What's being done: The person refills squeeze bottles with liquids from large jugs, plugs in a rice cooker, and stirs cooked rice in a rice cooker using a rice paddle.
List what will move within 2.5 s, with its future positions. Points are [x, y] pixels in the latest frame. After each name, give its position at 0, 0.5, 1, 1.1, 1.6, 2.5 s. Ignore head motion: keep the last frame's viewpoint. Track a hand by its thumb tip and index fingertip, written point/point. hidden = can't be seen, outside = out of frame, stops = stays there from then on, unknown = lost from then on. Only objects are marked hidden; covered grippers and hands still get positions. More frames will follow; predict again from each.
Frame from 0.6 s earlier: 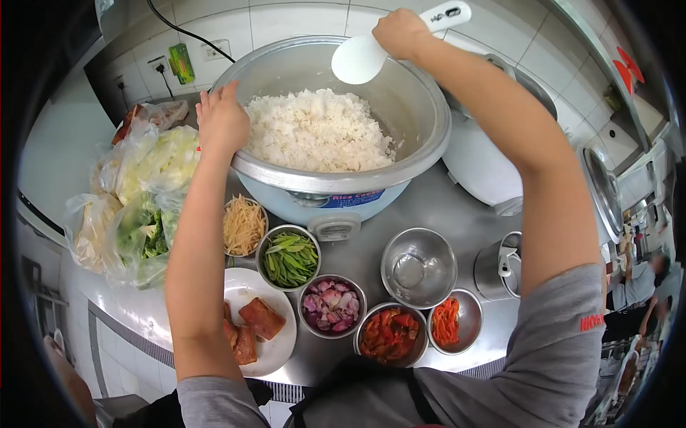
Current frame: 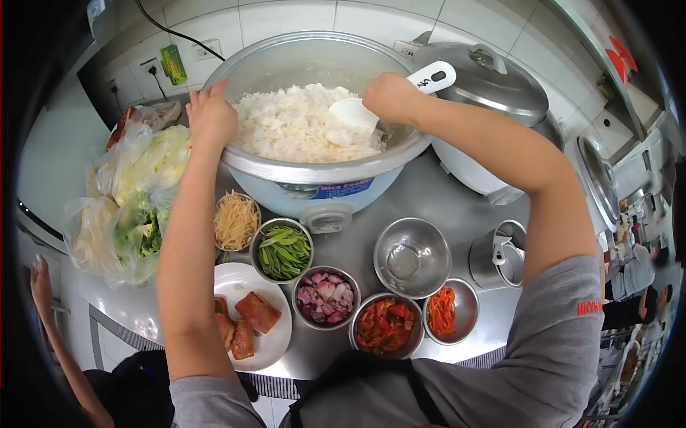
white plastic rice paddle: [384, 101] [432, 100] [559, 224] [536, 230] [538, 239] [541, 239]
steel rice cooker lid: [479, 77] [479, 77] [479, 77] [479, 77] [487, 80] [465, 74]
left hand: [220, 102]/[221, 77] [205, 94]/[211, 74] [274, 61]/[273, 42] [368, 50]/[366, 31] [516, 86]/[513, 75] [512, 51]/[506, 42]
right hand: [385, 90]/[386, 90] [473, 108]/[475, 100] [569, 229]/[569, 228] [549, 235]/[548, 234] [573, 241]/[573, 240] [565, 284]/[564, 286]

